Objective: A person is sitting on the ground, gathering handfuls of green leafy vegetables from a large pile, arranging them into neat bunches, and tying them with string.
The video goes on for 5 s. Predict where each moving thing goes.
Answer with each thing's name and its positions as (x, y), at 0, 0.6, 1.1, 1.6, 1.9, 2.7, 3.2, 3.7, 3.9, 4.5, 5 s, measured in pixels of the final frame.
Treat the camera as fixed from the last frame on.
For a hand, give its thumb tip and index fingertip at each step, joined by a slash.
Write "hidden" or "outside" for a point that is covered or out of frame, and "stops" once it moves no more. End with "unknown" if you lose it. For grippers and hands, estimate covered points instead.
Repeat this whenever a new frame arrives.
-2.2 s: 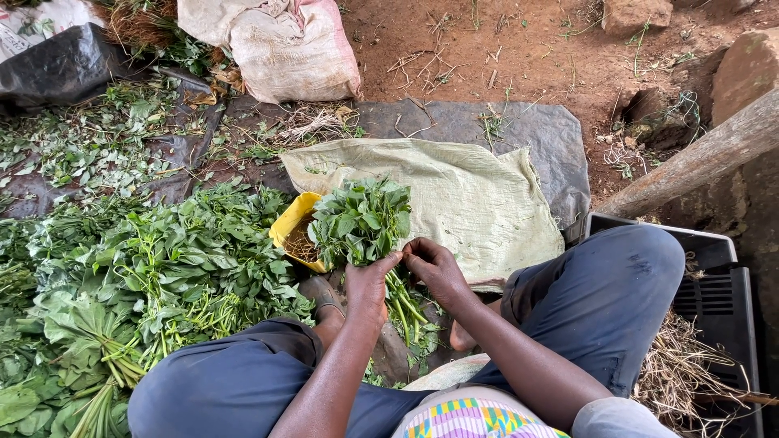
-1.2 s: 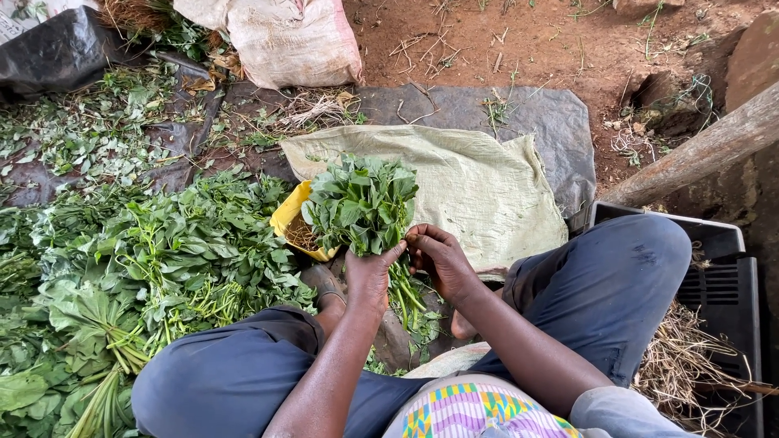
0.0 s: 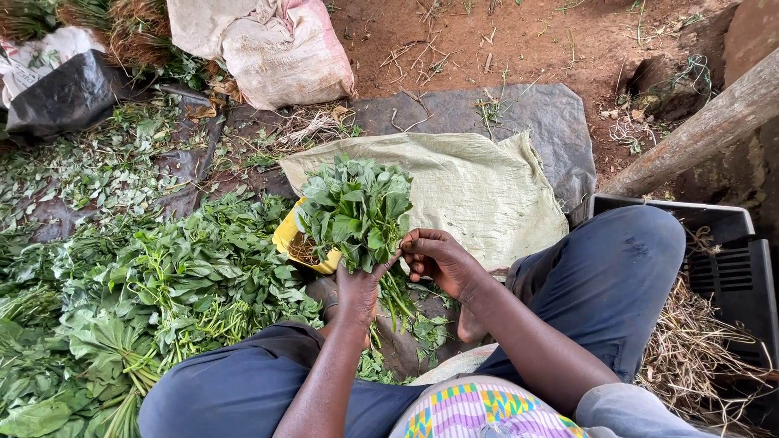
left hand: (393, 258)/(362, 227) (398, 260)/(364, 230) (394, 262)/(362, 229) (390, 261)/(363, 238) (388, 258)/(363, 234) (402, 259)/(370, 234) (402, 264)/(375, 238) (396, 265)/(370, 243) (396, 262)/(368, 241) (393, 262)/(371, 246) (398, 262)/(376, 242)
right hand: (403, 245)/(405, 246) (403, 247)/(402, 247) (407, 250)/(407, 249) (400, 244)/(402, 247) (404, 245)/(403, 246) (396, 256)/(394, 255) (397, 254)/(398, 255) (388, 257)/(390, 256) (393, 259)/(393, 256) (388, 261)/(392, 259) (398, 252)/(402, 254)

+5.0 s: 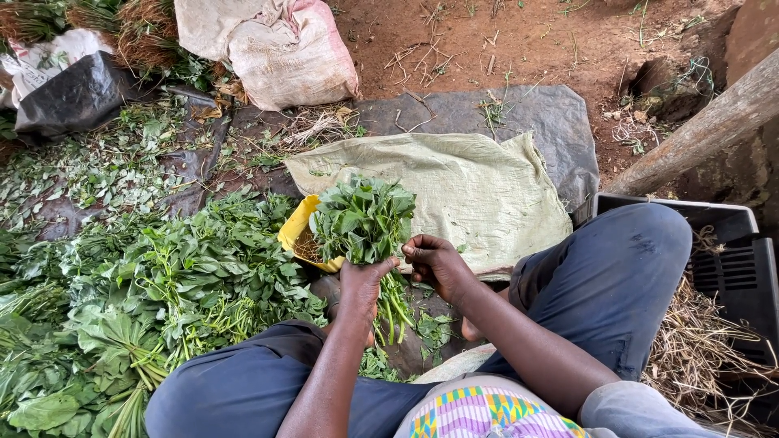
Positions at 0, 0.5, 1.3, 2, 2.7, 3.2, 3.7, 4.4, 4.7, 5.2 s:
bunch of green leafy vegetables: (364, 230) (366, 231) (355, 231) (361, 233) (352, 229) (369, 231) (343, 232) (368, 235) (368, 236) (318, 241)
thin dry fibre string: (402, 257) (402, 257) (396, 259) (401, 257) (395, 258) (413, 244) (391, 261) (406, 259) (405, 259) (389, 245)
left hand: (403, 260)/(380, 240) (405, 263)/(381, 243) (394, 266)/(367, 252) (403, 263)/(375, 244) (393, 261)/(363, 243) (401, 271)/(369, 242) (388, 259)/(358, 240) (402, 267)/(378, 246) (399, 268)/(374, 248) (364, 251)/(349, 248)
right hand: (403, 249)/(407, 252) (402, 249)/(407, 251) (397, 257)/(400, 258) (402, 249)/(406, 251) (397, 252)/(401, 256) (415, 236)/(416, 239) (401, 256)/(404, 261) (412, 243)/(412, 246) (411, 242)/(409, 246) (400, 242)/(399, 243)

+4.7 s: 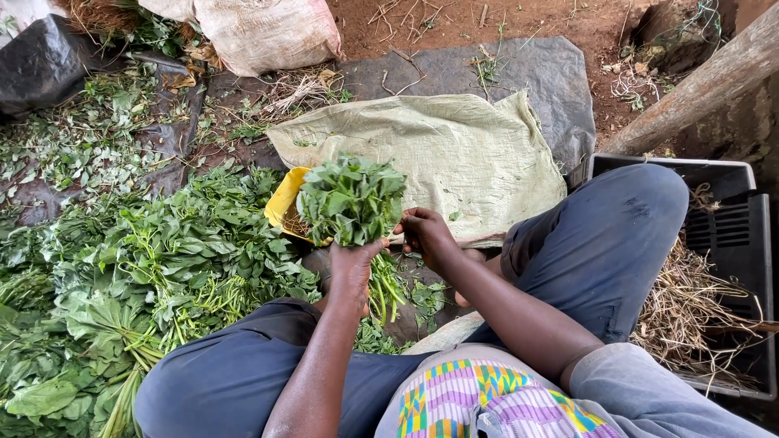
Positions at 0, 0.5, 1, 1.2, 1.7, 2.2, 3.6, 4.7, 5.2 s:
bunch of green leafy vegetables: (354, 212) (302, 219) (334, 209) (330, 208) (343, 208) (321, 206) (301, 212) (337, 210) (339, 217)
thin dry fibre string: (394, 234) (376, 221) (383, 226) (379, 227) (391, 228) (380, 228) (372, 234) (387, 232) (389, 231)
left hand: (388, 244)/(362, 224) (351, 228)/(336, 224) (388, 223)/(358, 210) (381, 222)/(346, 212) (392, 231)/(358, 212) (370, 225)/(333, 213) (352, 224)/(322, 213) (387, 231)/(351, 213) (392, 232)/(360, 218)
right hand: (400, 216)/(398, 220) (388, 218)/(387, 218) (382, 229)/(383, 228) (381, 229)/(382, 230) (395, 214)/(396, 221) (390, 212)/(387, 224) (388, 223)/(390, 227) (389, 220)/(392, 224) (393, 218)/(395, 224)

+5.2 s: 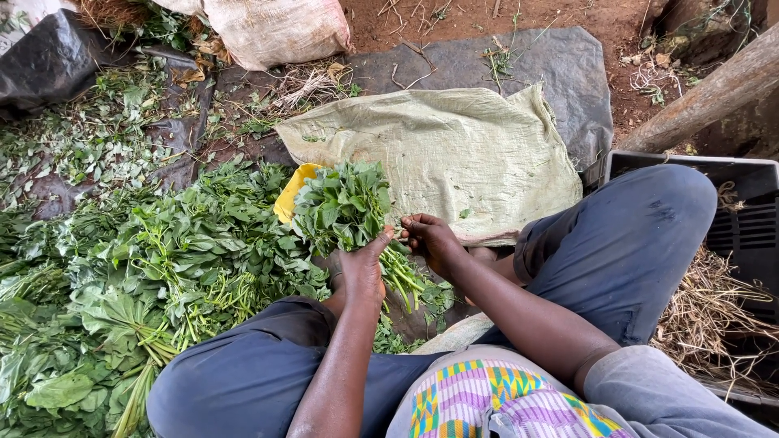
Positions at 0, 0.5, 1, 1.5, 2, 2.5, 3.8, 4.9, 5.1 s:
bunch of green leafy vegetables: (346, 217) (337, 217) (337, 217) (339, 218) (343, 215) (342, 217) (334, 216) stops
thin dry fibre string: (397, 231) (388, 232) (388, 233) (388, 234) (389, 236) (389, 237) (388, 242) stops
left hand: (399, 232)/(368, 218) (388, 221)/(362, 217) (387, 225)/(365, 228) (384, 227)/(366, 228) (393, 234)/(363, 220) (391, 236)/(361, 220) (389, 233)/(359, 220) (380, 235)/(343, 215) (381, 236)/(344, 216)
right hand: (400, 218)/(403, 224) (385, 231)/(388, 235) (386, 234)/(389, 236) (383, 234)/(388, 239) (385, 235)/(390, 240) (386, 238)/(391, 243) (385, 226)/(382, 242) (388, 231)/(384, 243) (388, 230)/(388, 243)

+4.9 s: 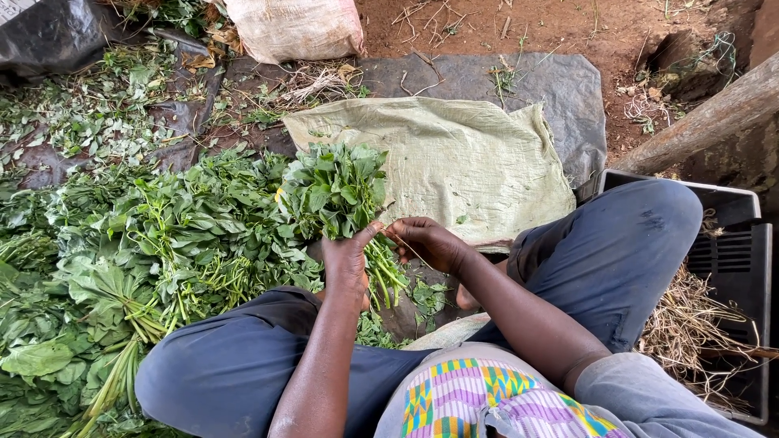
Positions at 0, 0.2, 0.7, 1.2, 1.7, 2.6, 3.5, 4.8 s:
bunch of green leafy vegetables: (337, 202) (339, 201) (328, 200) (340, 202) (384, 212) (336, 201) (365, 205) (307, 190)
thin dry fibre string: (397, 238) (397, 236) (384, 234) (394, 226) (393, 224) (390, 221) (423, 216) (395, 205)
left hand: (388, 224)/(352, 203) (389, 226)/(353, 204) (378, 223)/(340, 202) (388, 227)/(348, 207) (423, 240)/(389, 220) (382, 214)/(359, 205) (402, 232)/(368, 213) (353, 198)/(333, 202)
right hand: (395, 221)/(390, 233) (395, 221)/(394, 234) (390, 221)/(390, 244) (401, 214)/(402, 218) (423, 202)/(418, 207) (398, 216)/(399, 216) (440, 197)/(441, 198) (421, 191)/(429, 191)

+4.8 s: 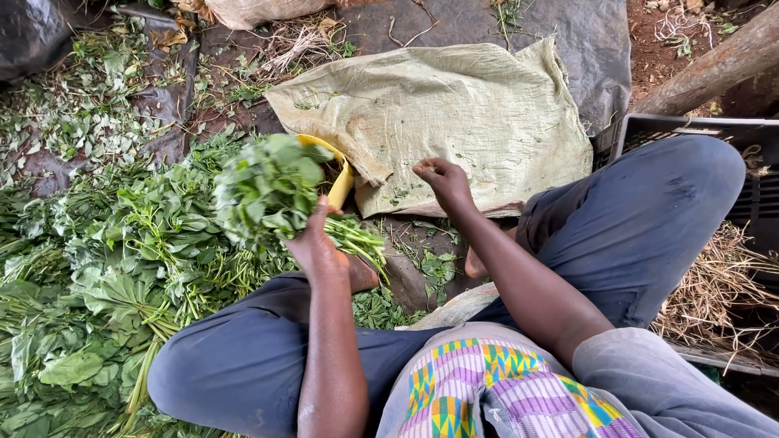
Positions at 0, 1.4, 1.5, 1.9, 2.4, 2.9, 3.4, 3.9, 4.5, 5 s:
bunch of green leafy vegetables: (278, 197) (440, 199) (460, 193) (520, 125) (578, 76) (567, 138) (584, 140) (593, 149) (609, 145) (596, 154)
thin dry fibre string: (385, 190) (461, 216) (468, 216) (504, 214) (583, 211) (545, 185) (540, 191) (572, 214) hidden hidden
left hand: (329, 200)/(309, 205) (477, 236)/(467, 241) (487, 233)/(471, 219) (523, 186)/(506, 167) (537, 146)/(525, 124) (550, 226)/(514, 182) (541, 215)/(531, 171) (547, 202)/(540, 157) (554, 225)/(553, 187) (543, 224)/(541, 192)
right hand: (411, 172)/(421, 170) (464, 218)/(462, 223) (479, 215)/(472, 218) (533, 231)/(527, 227) (587, 227)/(588, 219) (548, 177)/(546, 171) (544, 169)/(535, 164) (596, 229)/(581, 221) (579, 216)/(572, 212) (570, 227)/(564, 225)

